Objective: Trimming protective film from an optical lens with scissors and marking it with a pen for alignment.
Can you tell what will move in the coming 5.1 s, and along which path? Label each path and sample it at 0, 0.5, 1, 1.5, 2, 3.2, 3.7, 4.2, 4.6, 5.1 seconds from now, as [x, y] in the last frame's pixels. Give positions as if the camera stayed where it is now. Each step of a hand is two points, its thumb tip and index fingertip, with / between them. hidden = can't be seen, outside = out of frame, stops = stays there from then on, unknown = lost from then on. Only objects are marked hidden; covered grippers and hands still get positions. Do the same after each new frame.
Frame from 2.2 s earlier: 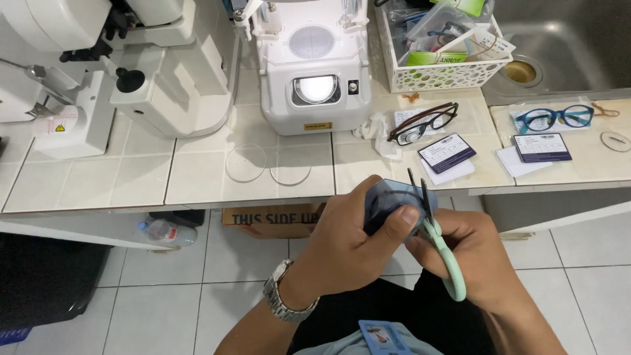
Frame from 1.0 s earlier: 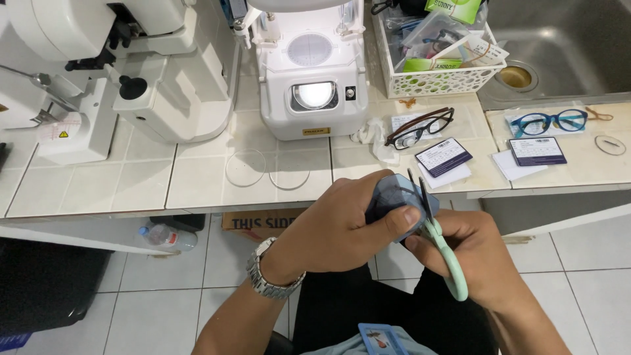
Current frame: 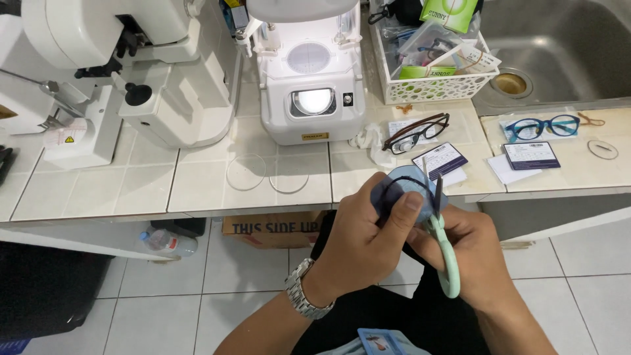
blue translucent lens-shaped piece: [401, 196] [402, 195] [405, 193] [406, 194] [401, 192] [406, 196] [414, 202] stops
left hand: [416, 197]/[394, 218] [416, 197]/[395, 216] [418, 194]/[402, 211] [421, 195]/[395, 216] [415, 193]/[388, 213] [419, 194]/[395, 215] [429, 201]/[395, 221] [426, 203]/[392, 219] stops
right hand: [410, 232]/[421, 251] [412, 233]/[441, 256] [412, 233]/[441, 253] [417, 236]/[437, 256] [407, 231]/[426, 253] [410, 232]/[421, 248] [416, 235]/[424, 251] [420, 240]/[448, 259] [410, 236]/[425, 254] [415, 237]/[433, 259]

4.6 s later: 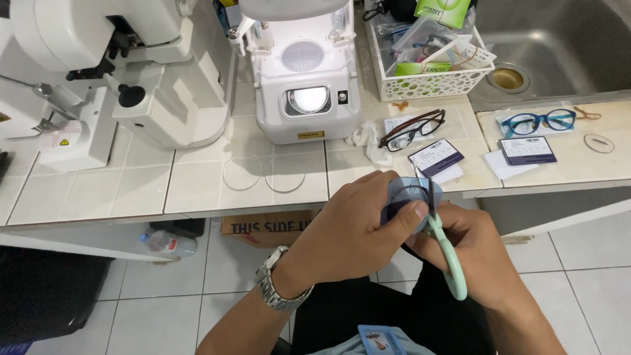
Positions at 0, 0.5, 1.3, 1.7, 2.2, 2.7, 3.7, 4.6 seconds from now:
mint green scissors: [436, 226] [433, 225] [437, 222] [439, 220] [440, 222] [437, 226] [444, 216] [442, 232]
left hand: [420, 204]/[382, 219] [418, 205]/[383, 219] [419, 202]/[391, 217] [422, 202]/[392, 218] [423, 204]/[390, 218] [419, 205]/[382, 218] [427, 198]/[416, 204] [422, 211]/[401, 217]
right hand: [406, 234]/[422, 252] [412, 234]/[429, 256] [412, 232]/[424, 247] [418, 233]/[431, 251] [418, 240]/[446, 255] [413, 237]/[442, 257] [429, 237]/[434, 254] [411, 242]/[426, 260]

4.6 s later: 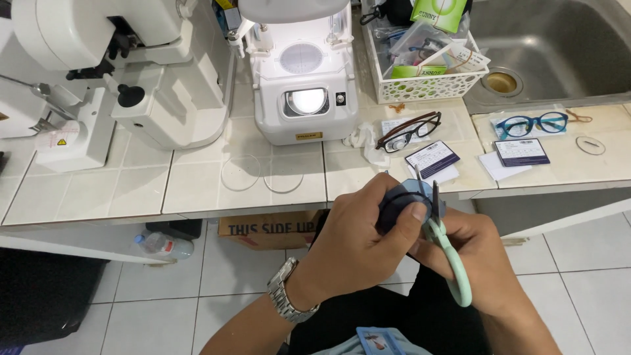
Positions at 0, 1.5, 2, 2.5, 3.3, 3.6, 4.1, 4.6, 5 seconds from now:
right hand: [407, 240]/[423, 258] [412, 243]/[433, 264] [413, 236]/[445, 259] [422, 242]/[433, 257] [419, 241]/[437, 260] [417, 241]/[437, 262] [413, 242]/[431, 262] [411, 239]/[423, 256] [411, 241]/[428, 259]

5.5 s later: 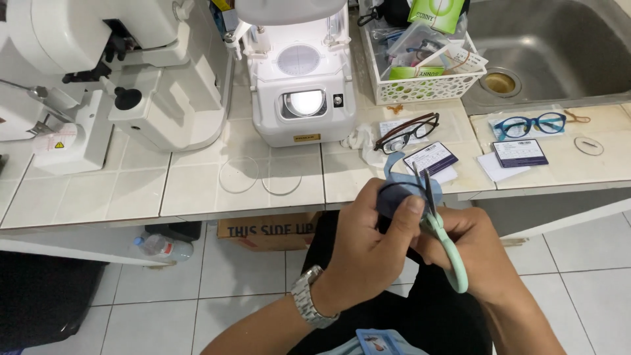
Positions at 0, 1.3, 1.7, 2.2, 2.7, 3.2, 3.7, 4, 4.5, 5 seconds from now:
mint green scissors: [435, 224] [438, 229] [440, 236] [437, 233] [435, 229] [440, 232] stops
blue translucent lens-shaped piece: [402, 197] [406, 204] [413, 207] [408, 205] [404, 199] [411, 206] stops
blue film ring offcut: [393, 161] [402, 164] [412, 167] [411, 167] [414, 159] [419, 167] [419, 170] [417, 169] [428, 174] [425, 174]
left hand: [416, 201]/[411, 210] [418, 210]/[391, 220] [423, 221]/[392, 225] [420, 219]/[385, 223] [413, 205]/[398, 218] [422, 216]/[396, 227] [421, 216]/[395, 226] [420, 216]/[392, 227] [425, 229]/[391, 231] [420, 224]/[388, 229]
right hand: [423, 251]/[449, 257] [415, 247]/[439, 265] [418, 252]/[441, 267] [415, 247]/[448, 264] [414, 246]/[413, 256] [414, 240]/[432, 266] [417, 245]/[441, 268] [420, 248]/[448, 267] [407, 243]/[431, 267] [416, 249]/[439, 269]

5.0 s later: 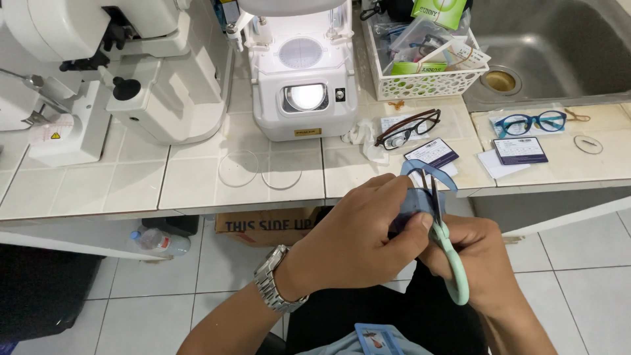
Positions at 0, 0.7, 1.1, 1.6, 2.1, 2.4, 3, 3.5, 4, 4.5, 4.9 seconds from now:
blue translucent lens-shaped piece: [416, 205] [414, 209] [414, 209] [411, 210] [412, 197] [419, 204] [417, 209] [422, 214] [420, 216] stops
blue film ring offcut: [431, 170] [429, 172] [431, 171] [432, 176] [430, 163] [436, 170] [440, 171] [447, 176] [445, 180] [445, 183] [448, 184]
left hand: [425, 219]/[392, 224] [421, 225]/[389, 227] [418, 224]/[389, 225] [418, 225]/[383, 224] [417, 203]/[397, 220] [425, 211]/[395, 224] [422, 219]/[395, 226] [428, 223]/[397, 231] [419, 225]/[394, 229] stops
right hand: [418, 245]/[442, 266] [413, 242]/[438, 265] [415, 243]/[442, 268] [418, 253]/[443, 266] [421, 248]/[446, 256] [421, 243]/[439, 261] [422, 249]/[446, 265] [427, 256]/[454, 271] [414, 246]/[447, 269] [411, 254]/[439, 275] [410, 257]/[432, 277]

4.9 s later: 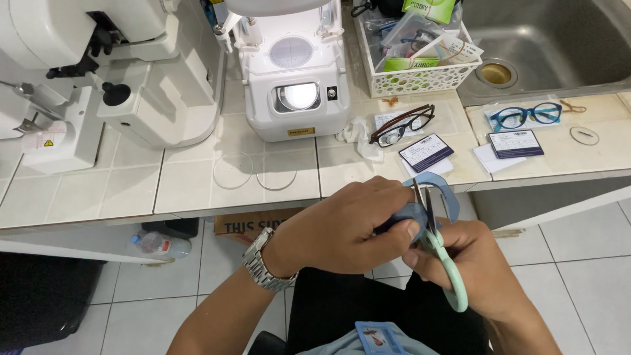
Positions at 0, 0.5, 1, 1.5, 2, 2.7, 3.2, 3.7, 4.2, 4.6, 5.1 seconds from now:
mint green scissors: [434, 240] [437, 239] [465, 224] [486, 199] outside hidden hidden outside outside [589, 136] [543, 148]
blue translucent lens-shaped piece: [409, 218] [411, 219] [404, 191] [430, 191] [597, 205] hidden hidden outside outside [622, 93] [544, 97]
blue film ring offcut: [438, 181] [438, 185] [406, 147] [420, 160] [512, 139] hidden hidden hidden hidden hidden hidden
left hand: [410, 228]/[386, 231] [412, 229]/[392, 231] [409, 193]/[390, 206] [433, 197]/[407, 225] [528, 169]/[529, 171] outside outside outside outside [617, 95]/[594, 108] [556, 91]/[536, 118]
right hand: [405, 255]/[427, 274] [411, 250]/[453, 271] [443, 233]/[430, 258] [443, 202]/[444, 192] [602, 225]/[617, 236] unknown

